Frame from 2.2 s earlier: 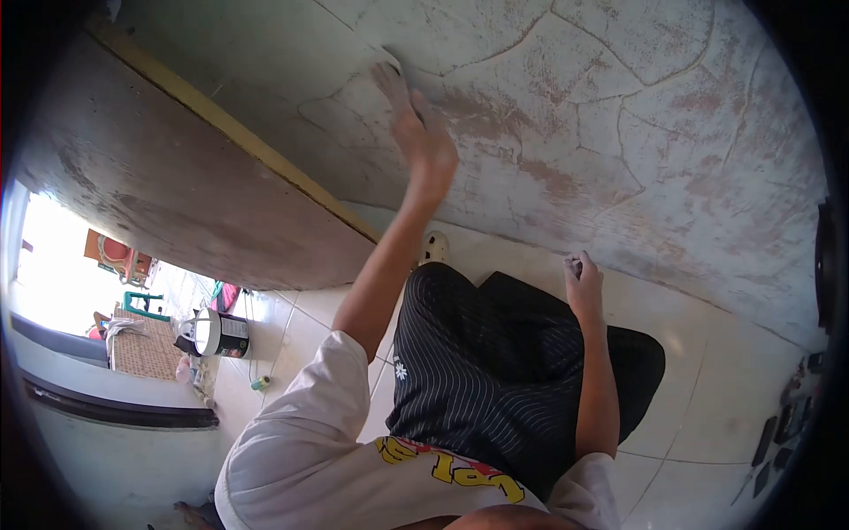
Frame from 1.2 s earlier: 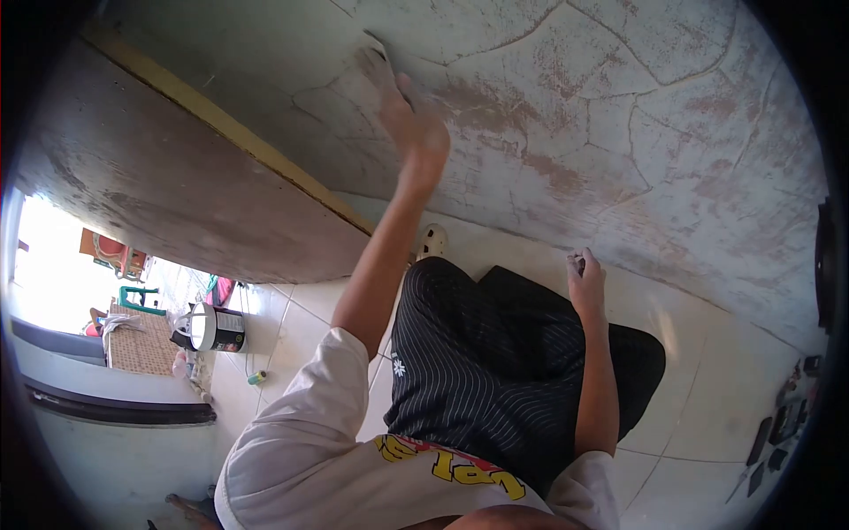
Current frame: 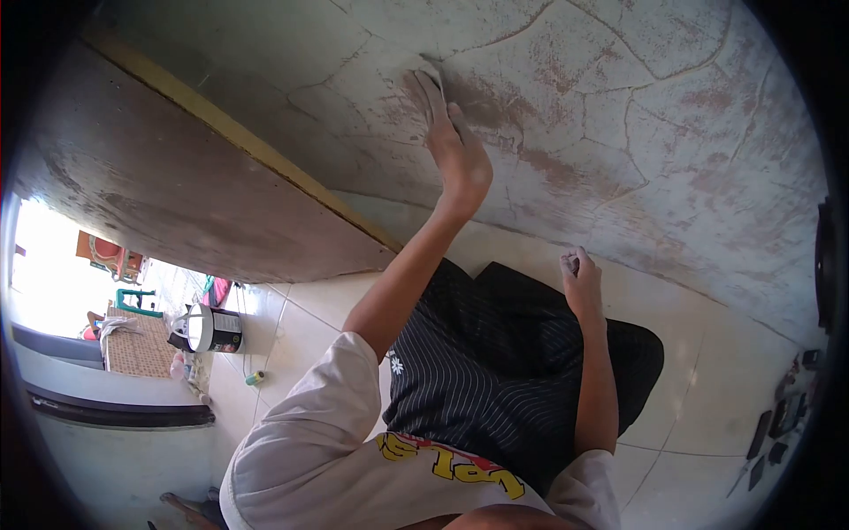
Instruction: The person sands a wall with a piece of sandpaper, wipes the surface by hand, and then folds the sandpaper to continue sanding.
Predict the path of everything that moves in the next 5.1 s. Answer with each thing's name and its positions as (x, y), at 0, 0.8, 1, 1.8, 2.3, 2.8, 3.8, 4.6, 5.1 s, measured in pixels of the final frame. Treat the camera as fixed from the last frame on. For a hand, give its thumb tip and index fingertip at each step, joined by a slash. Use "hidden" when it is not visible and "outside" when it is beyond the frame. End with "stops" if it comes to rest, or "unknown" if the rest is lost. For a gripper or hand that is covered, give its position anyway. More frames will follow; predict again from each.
reddish-brown sandpaper with pale backing: (424, 73) (370, 43) (417, 70) (351, 39) (570, 201) (526, 201) (521, 183) (526, 197) (585, 191)
left hand: (448, 93)/(415, 67) (411, 65)/(385, 44) (445, 89)/(417, 64) (386, 56)/(358, 39) (540, 221)/(573, 195) (504, 215)/(532, 195) (498, 205)/(519, 175) (502, 212)/(527, 186) (551, 216)/(580, 186)
right hand: (564, 253)/(567, 255) (569, 254)/(572, 256) (563, 255)/(566, 258) (569, 253)/(571, 255) (567, 255)/(572, 253) (564, 262)/(570, 252) (558, 270)/(566, 262) (557, 271)/(565, 263) (564, 256)/(571, 254)

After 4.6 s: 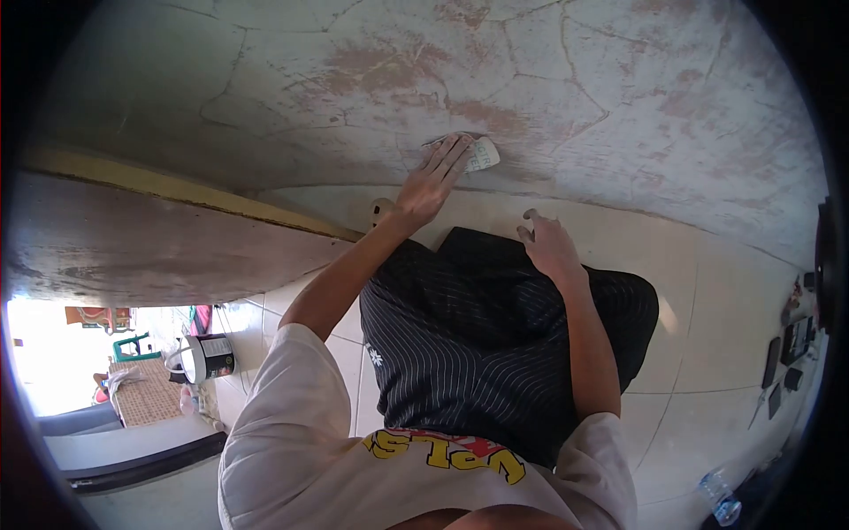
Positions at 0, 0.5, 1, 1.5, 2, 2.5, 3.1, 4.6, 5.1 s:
reddish-brown sandpaper with pale backing: (471, 154) (534, 135) (530, 197) (468, 145) (478, 151) (506, 156) (506, 157) (482, 143) (483, 145)
left hand: (448, 175)/(469, 142) (500, 170)/(527, 131) (511, 186)/(526, 188) (510, 204)/(523, 203) (517, 200)/(521, 202) (512, 200)/(516, 201) (512, 207)/(514, 201) (520, 210)/(523, 200) (522, 212)/(523, 204)
right hand: (523, 227)/(531, 216) (528, 209)/(536, 205) (549, 174)/(528, 171) (461, 169)/(436, 157) (479, 169)/(456, 144) (506, 172)/(484, 149) (503, 173)/(484, 147) (471, 159)/(472, 143) (469, 151)/(475, 142)

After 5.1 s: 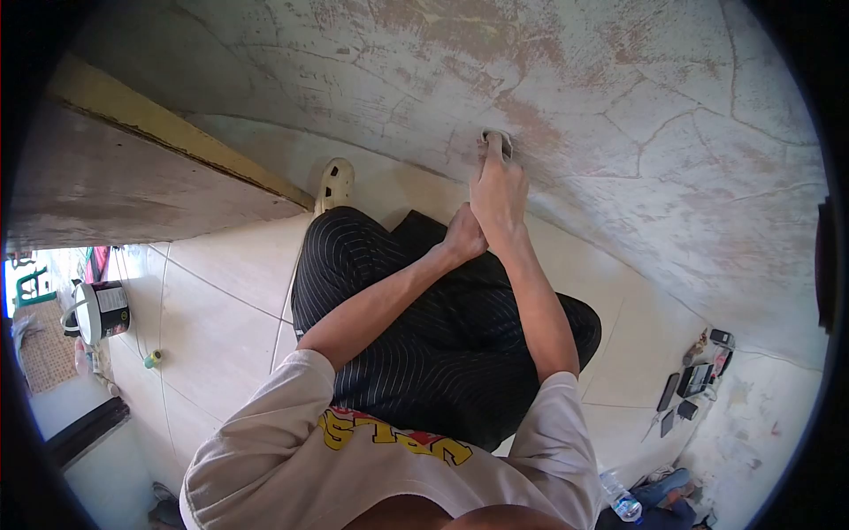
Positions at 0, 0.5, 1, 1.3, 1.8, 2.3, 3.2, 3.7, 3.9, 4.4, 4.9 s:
reddish-brown sandpaper with pale backing: (495, 144) (491, 142) (518, 133) (483, 145) (481, 156) (483, 148) (498, 157) (475, 143) (507, 154) (472, 122) (521, 166)
right hand: (480, 146)/(486, 137) (478, 142)/(483, 125) (496, 137)/(502, 120) (476, 144)/(476, 131) (487, 135)/(484, 135) (501, 127)/(489, 137) (502, 142)/(506, 144) (473, 158)/(474, 140) (475, 170)/(468, 148) (455, 142)/(443, 110) (505, 181)/(497, 152)

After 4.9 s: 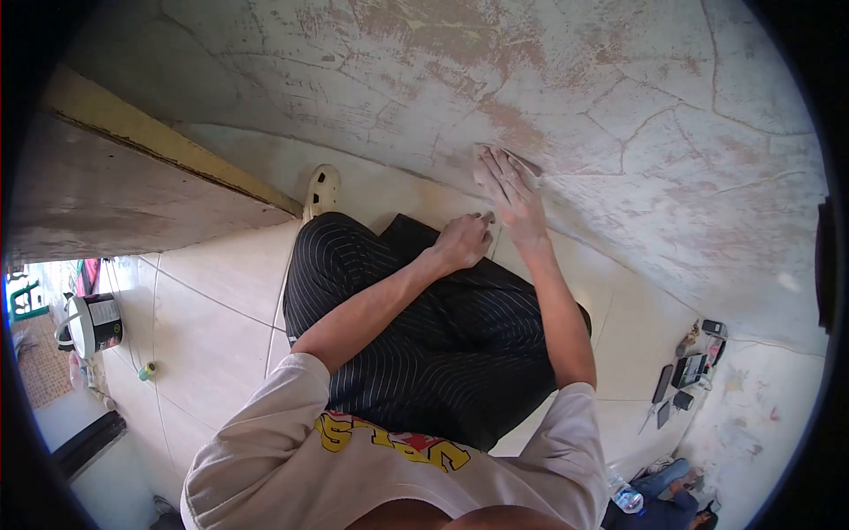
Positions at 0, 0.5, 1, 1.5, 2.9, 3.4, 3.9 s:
reddish-brown sandpaper with pale backing: (505, 167) (500, 166) (499, 164) (474, 148) (499, 163) (502, 166) (488, 146)
right hand: (490, 182)/(481, 154) (487, 184)/(476, 154) (482, 178)/(474, 150) (463, 168)/(452, 140) (482, 175)/(479, 150) (482, 177)/(479, 151) (469, 158)/(461, 136)

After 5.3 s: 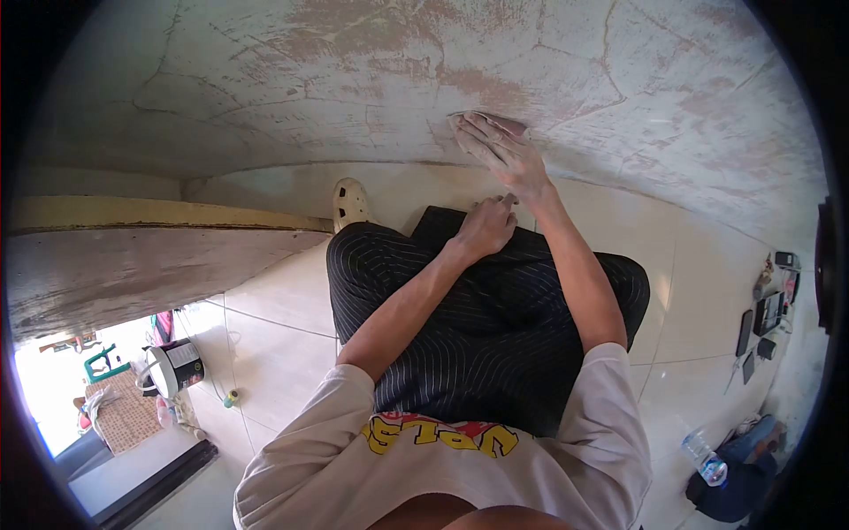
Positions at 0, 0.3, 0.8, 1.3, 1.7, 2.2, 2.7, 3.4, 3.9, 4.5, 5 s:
reddish-brown sandpaper with pale backing: (488, 129) (475, 116) (506, 144) (464, 134) (592, 74) (579, 91) (602, 67) (606, 82) (613, 55) (599, 84) (602, 53)
right hand: (481, 148)/(460, 126) (467, 143)/(441, 113) (503, 169)/(476, 143) (459, 161)/(435, 137) (569, 88)/(555, 53) (550, 102)/(549, 64) (565, 80)/(567, 31) (580, 89)/(578, 47) (579, 75)/(576, 24) (577, 94)/(572, 53) (571, 78)/(565, 28)

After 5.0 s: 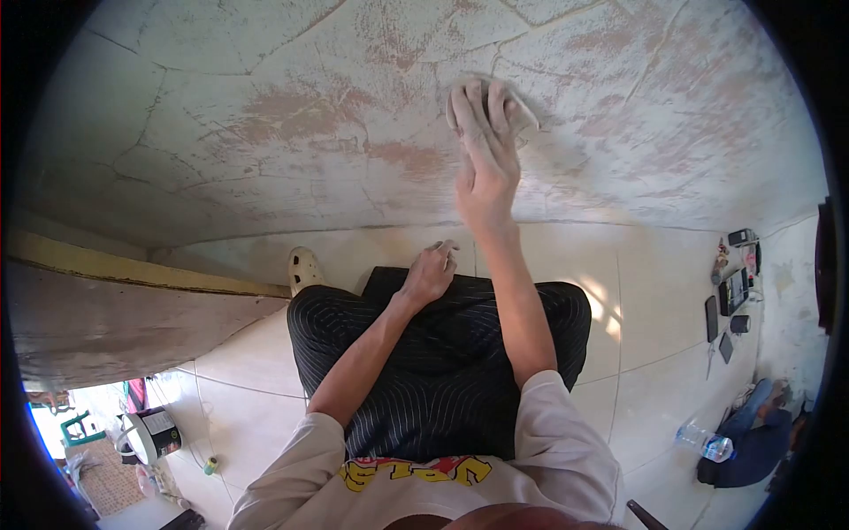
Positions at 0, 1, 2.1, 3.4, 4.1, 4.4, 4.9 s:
reddish-brown sandpaper with pale backing: (494, 109) (496, 139) (509, 122) (509, 108) (604, 147) (556, 149) (544, 158)
right hand: (470, 136)/(459, 95) (472, 149)/(465, 118) (487, 135)/(479, 104) (479, 130)/(475, 91) (588, 145)/(583, 152) (537, 154)/(538, 152) (550, 161)/(547, 154)

